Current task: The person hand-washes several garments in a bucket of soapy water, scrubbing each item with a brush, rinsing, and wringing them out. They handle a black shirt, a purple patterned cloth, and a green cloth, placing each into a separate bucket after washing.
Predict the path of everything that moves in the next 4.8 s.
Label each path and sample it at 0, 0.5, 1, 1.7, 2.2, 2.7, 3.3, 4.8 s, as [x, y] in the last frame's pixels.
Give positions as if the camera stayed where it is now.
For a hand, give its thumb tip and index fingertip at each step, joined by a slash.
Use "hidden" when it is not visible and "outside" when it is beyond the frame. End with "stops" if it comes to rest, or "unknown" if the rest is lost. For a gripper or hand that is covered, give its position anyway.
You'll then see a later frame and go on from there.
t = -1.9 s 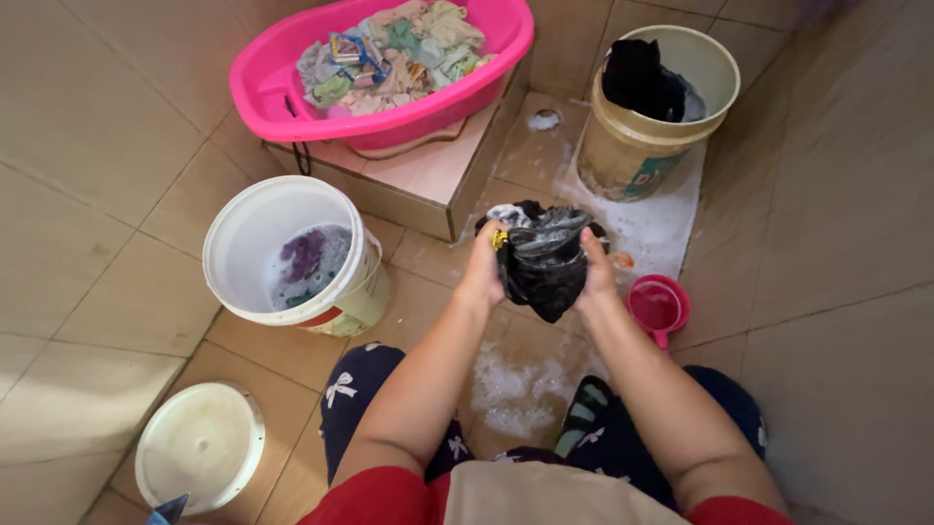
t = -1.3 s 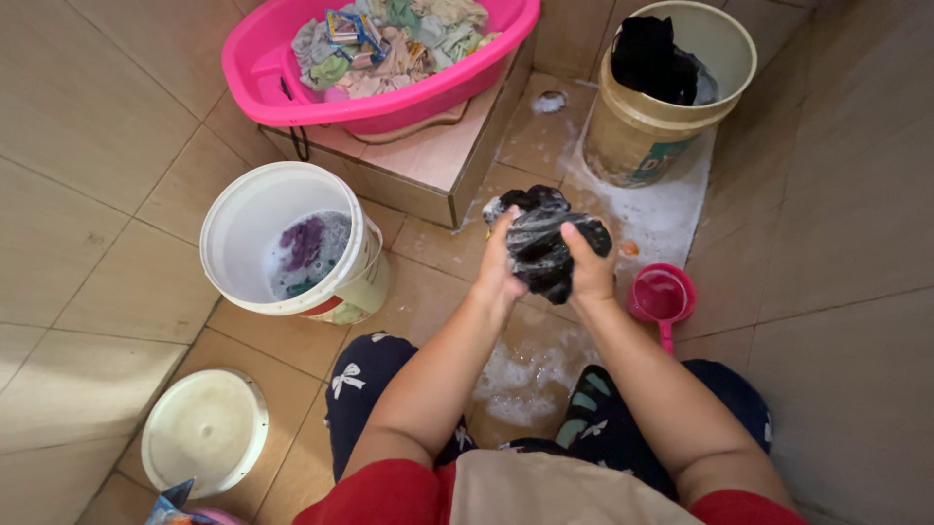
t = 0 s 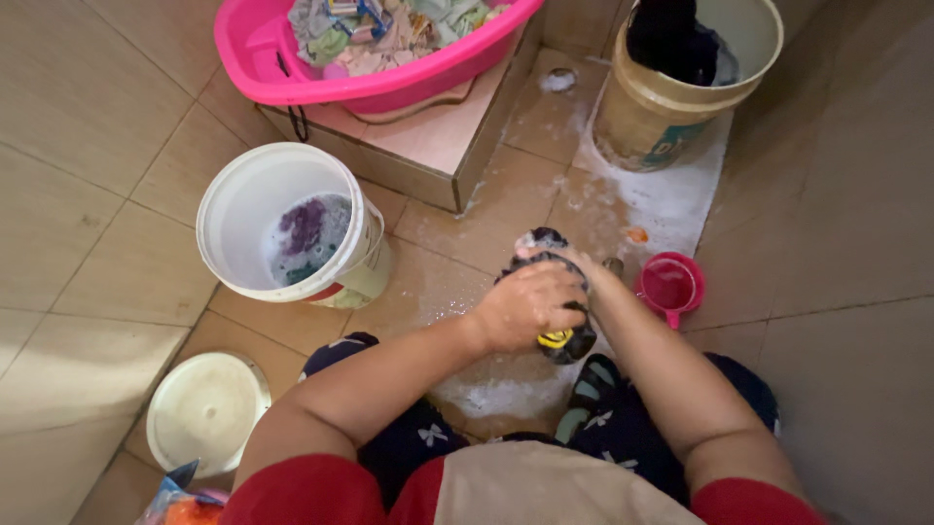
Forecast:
black garment with yellow print: [555, 296] [527, 298] [529, 297] [576, 218] [708, 36] hidden hidden hidden
white plastic bucket: [289, 229] [289, 229] [289, 229] [289, 229] [289, 229] [289, 229] [289, 237] [353, 246]
left hand: [556, 332]/[579, 323] [569, 351]/[571, 340] [571, 341]/[575, 335] [580, 246]/[557, 169] [539, 220]/[515, 149] [367, 262]/[348, 228] [340, 300]/[333, 299] [314, 269]/[317, 264]
right hand: [537, 242]/[519, 249] [513, 295]/[520, 272] [518, 282]/[524, 261] [603, 218]/[581, 204] [680, 80]/[679, 87] [421, 277]/[411, 263] [355, 295]/[360, 279] [368, 270]/[358, 264]

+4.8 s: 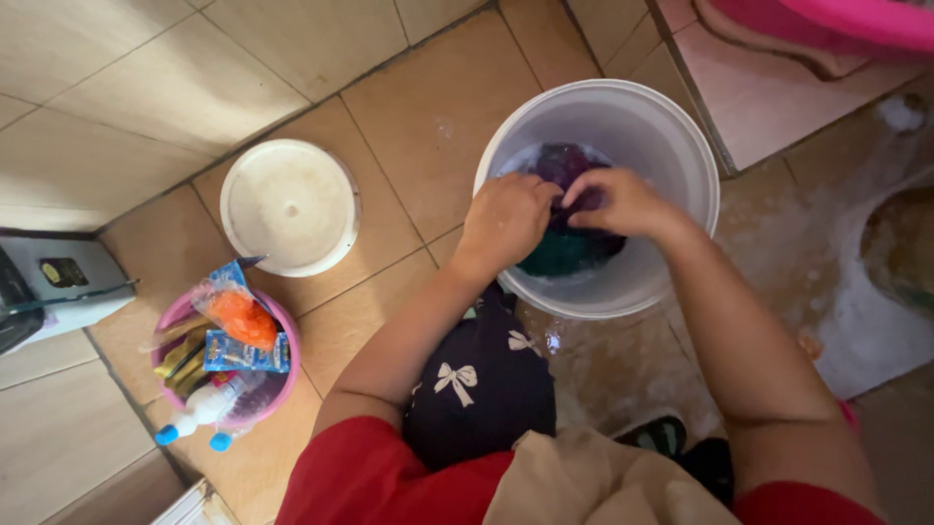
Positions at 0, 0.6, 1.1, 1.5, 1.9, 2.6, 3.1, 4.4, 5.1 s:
purple patterned cloth: [566, 172] [642, 238] [825, 271] outside [866, 371] [885, 418] [875, 422] outside [862, 428]
white plastic bucket: [597, 198] [591, 217] stops
left hand: [548, 205]/[553, 200] [587, 207]/[587, 193] [834, 163]/[841, 132] outside outside [890, 412]/outside [758, 290]/[775, 282] [808, 343]/[813, 317] outside
right hand: [576, 223]/[569, 207] [680, 214]/[684, 198] outside outside outside outside outside outside [859, 388]/[897, 367]

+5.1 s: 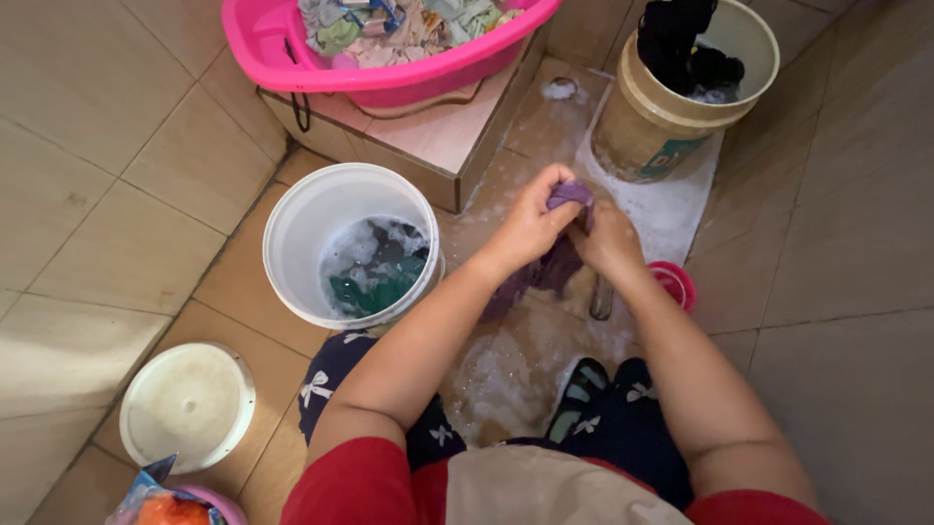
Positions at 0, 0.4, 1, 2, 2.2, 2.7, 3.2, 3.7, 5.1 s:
purple patterned cloth: [558, 248] [532, 244] [554, 216] [553, 221] [573, 229] [568, 190] [527, 244] [518, 244] [519, 239]
scrub brush: [601, 298] [601, 298] [601, 298] [601, 298] [601, 298] [601, 298] [601, 298] [599, 277] [560, 215]
left hand: [580, 201]/[575, 193] [511, 189]/[512, 172] [473, 193]/[480, 189] [457, 171]/[467, 141] [481, 188]/[472, 156] [473, 130]/[481, 111] [481, 271]/[475, 266] [512, 290]/[487, 262] [510, 302]/[478, 250]
right hand: [568, 231]/[575, 206] [596, 239]/[593, 219] [681, 208]/[671, 200] [674, 217]/[650, 212] [668, 231]/[664, 217] [695, 165]/[692, 148] [546, 323]/[551, 323] [590, 289]/[607, 273] [548, 235]/[548, 229]

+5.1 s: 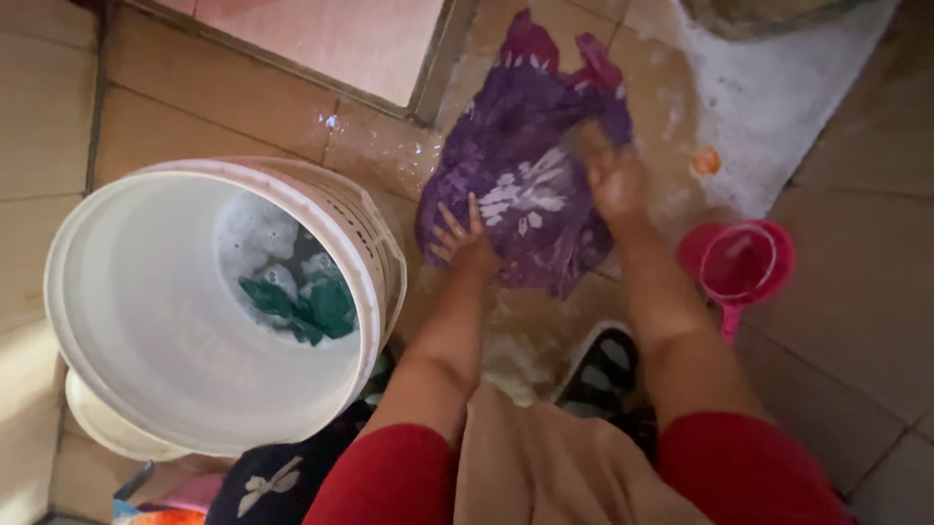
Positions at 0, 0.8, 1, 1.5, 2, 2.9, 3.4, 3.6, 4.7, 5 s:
purple patterned cloth: [525, 168] [530, 156] [528, 164] [542, 151] [545, 136] [548, 149] [576, 159] [605, 178] [549, 362] [567, 381]
scrub brush: [591, 149] [567, 83] [529, 106] [611, 107] [544, 207] [595, 156] [663, 259] [648, 290] stops
left hand: [515, 264]/[465, 190] [513, 264]/[463, 191] [513, 265]/[463, 191] [515, 263]/[466, 188] [510, 262]/[463, 187] [505, 261]/[468, 196] [531, 211]/[521, 194] [582, 188]/[570, 163] [527, 257]/[556, 251] [551, 279]/[568, 261]
right hand: [569, 162]/[571, 146] [559, 112]/[569, 76] [537, 125]/[530, 94] [591, 143]/[591, 119] [563, 186]/[563, 158] [584, 181]/[588, 169] [633, 234]/[681, 222] [652, 217]/[646, 191] [562, 278]/[576, 269] [618, 277]/[568, 255]

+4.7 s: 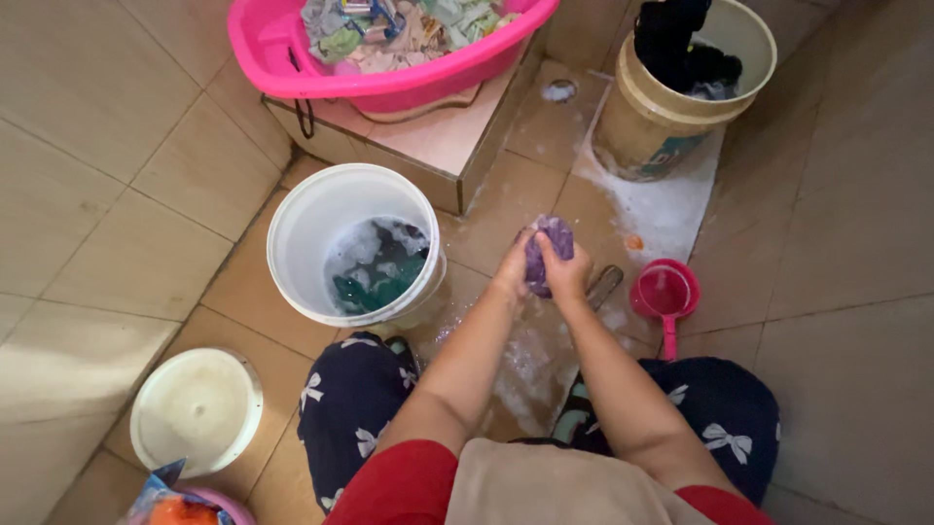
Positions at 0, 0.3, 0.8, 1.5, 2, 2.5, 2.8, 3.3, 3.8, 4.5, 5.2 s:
purple patterned cloth: [546, 255] [555, 262] [541, 268] [534, 267] [541, 260] [529, 273] [536, 285] [627, 150] [720, 66] stops
left hand: [530, 228]/[547, 231] [545, 234]/[554, 236] [553, 278]/[551, 265] [540, 276]/[546, 266] [518, 252]/[555, 264] [554, 279]/[530, 254] [555, 298]/[529, 274] [564, 219]/[512, 184] [531, 154]/[510, 118] [317, 250]/[316, 233] [307, 248]/[308, 235]
right hand: [551, 233]/[559, 240] [583, 228]/[554, 229] [528, 247]/[530, 237] [542, 245]/[539, 221] [547, 239]/[548, 225] [521, 249]/[522, 244] [525, 261]/[531, 254] [648, 145]/[658, 140] [529, 209]/[537, 188] [372, 259]/[363, 246] [376, 286]/[370, 280]

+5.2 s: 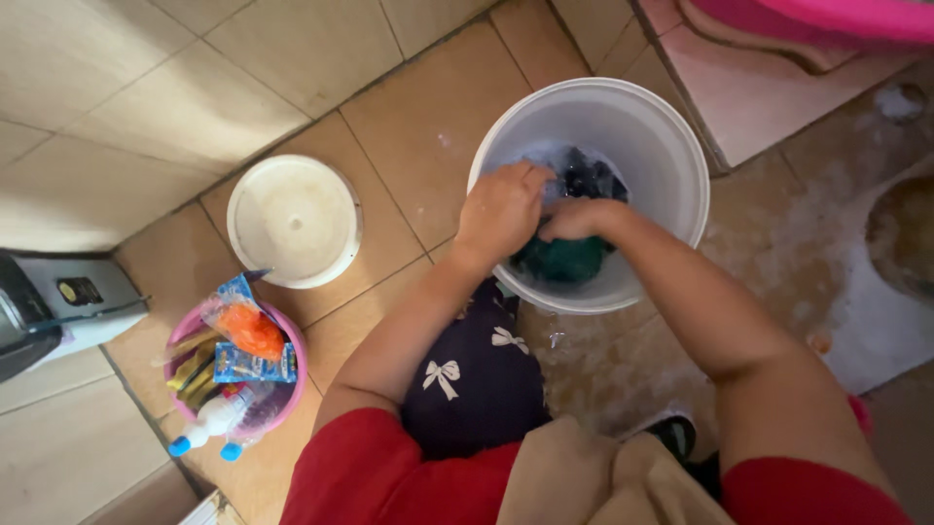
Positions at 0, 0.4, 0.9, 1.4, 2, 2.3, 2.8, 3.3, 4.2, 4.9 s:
green cloth: [563, 255] [662, 220] [907, 312] outside outside outside [898, 372] [928, 396] [908, 452] [917, 346]
white plastic bucket: [588, 195] [595, 213] stops
left hand: [539, 193]/[550, 178] [620, 217]/[632, 184] [857, 320]/[867, 247] outside outside outside outside outside [924, 364]/outside [893, 242]/[877, 244]
right hand: [545, 242]/[537, 225] [695, 247]/[693, 214] [929, 343]/outside outside outside outside [908, 351]/[926, 362] outside outside outside

